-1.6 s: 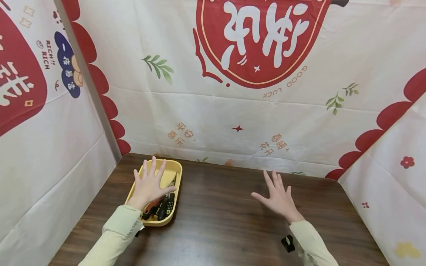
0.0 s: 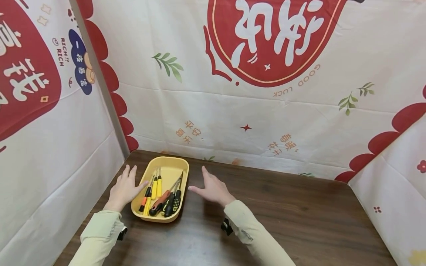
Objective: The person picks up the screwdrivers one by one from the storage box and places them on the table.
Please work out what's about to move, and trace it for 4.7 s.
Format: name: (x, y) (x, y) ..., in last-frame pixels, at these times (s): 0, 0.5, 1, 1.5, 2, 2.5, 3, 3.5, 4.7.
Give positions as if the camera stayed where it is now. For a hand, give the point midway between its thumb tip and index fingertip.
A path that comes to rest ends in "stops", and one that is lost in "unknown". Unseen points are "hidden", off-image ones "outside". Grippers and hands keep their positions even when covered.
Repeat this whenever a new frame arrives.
yellow plastic storage box: (161, 188) (161, 188) (161, 188) (162, 187) (165, 187) (179, 191) (197, 196) (213, 199) (225, 201)
left hand: (148, 174) (147, 180) (149, 181) (148, 182) (151, 183) (163, 187) (182, 191) (198, 195) (210, 195)
right hand: (203, 176) (192, 192) (190, 196) (190, 196) (193, 196) (207, 201) (225, 205) (242, 209) (253, 209)

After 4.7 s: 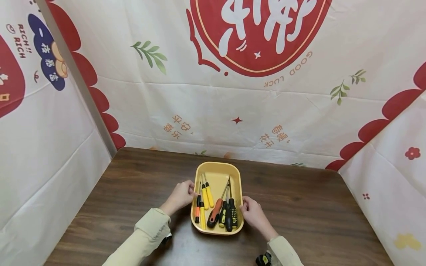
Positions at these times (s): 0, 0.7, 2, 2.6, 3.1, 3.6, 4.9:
right hand: (246, 204) (247, 204) (238, 195) (227, 201) (230, 204) (230, 208) (231, 202)

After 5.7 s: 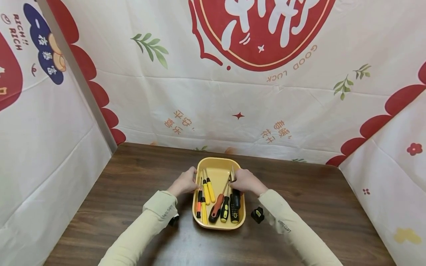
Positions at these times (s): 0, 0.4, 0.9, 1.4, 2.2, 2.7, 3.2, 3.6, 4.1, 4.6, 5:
black-handled screwdriver: (236, 194) (244, 191) (254, 191) (254, 195) (253, 199) (252, 200) stops
right hand: (242, 187) (249, 182) (258, 182) (258, 187) (259, 191) (258, 193) (258, 195) stops

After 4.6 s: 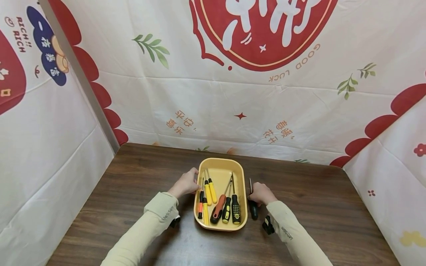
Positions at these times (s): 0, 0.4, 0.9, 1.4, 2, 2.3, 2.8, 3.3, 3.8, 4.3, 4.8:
black-handled screwdriver: (252, 204) (252, 204) (251, 204) (251, 204) (249, 204) (249, 203) (248, 191) stops
right hand: (259, 198) (259, 198) (258, 198) (257, 198) (256, 197) (257, 195) (257, 187) (250, 181) (237, 184) (231, 192) (229, 194)

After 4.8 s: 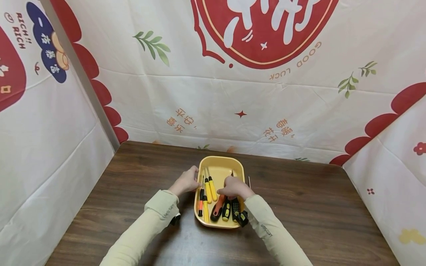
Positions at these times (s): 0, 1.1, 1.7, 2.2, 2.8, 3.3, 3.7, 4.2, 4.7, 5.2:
orange and black screwdriver: (220, 202) (220, 202) (222, 202) (221, 202) (221, 201) (220, 201) (220, 201) (220, 197) (224, 191) (230, 186)
right hand: (229, 193) (229, 195) (228, 195) (229, 194) (228, 195) (226, 198) (227, 196) (228, 192) (231, 185) (238, 178)

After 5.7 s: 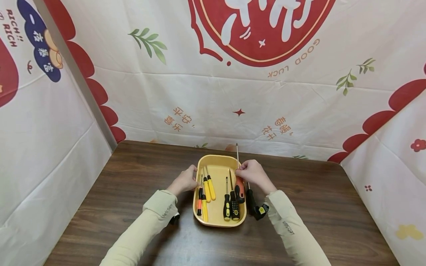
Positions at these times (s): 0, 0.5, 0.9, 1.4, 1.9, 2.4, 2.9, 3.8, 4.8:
orange and black screwdriver: (240, 182) (251, 181) (258, 183) (263, 186) (267, 188) (269, 192) (268, 195) stops
right hand: (245, 173) (257, 173) (263, 175) (268, 179) (273, 182) (273, 184) (273, 187) (272, 190) (273, 191)

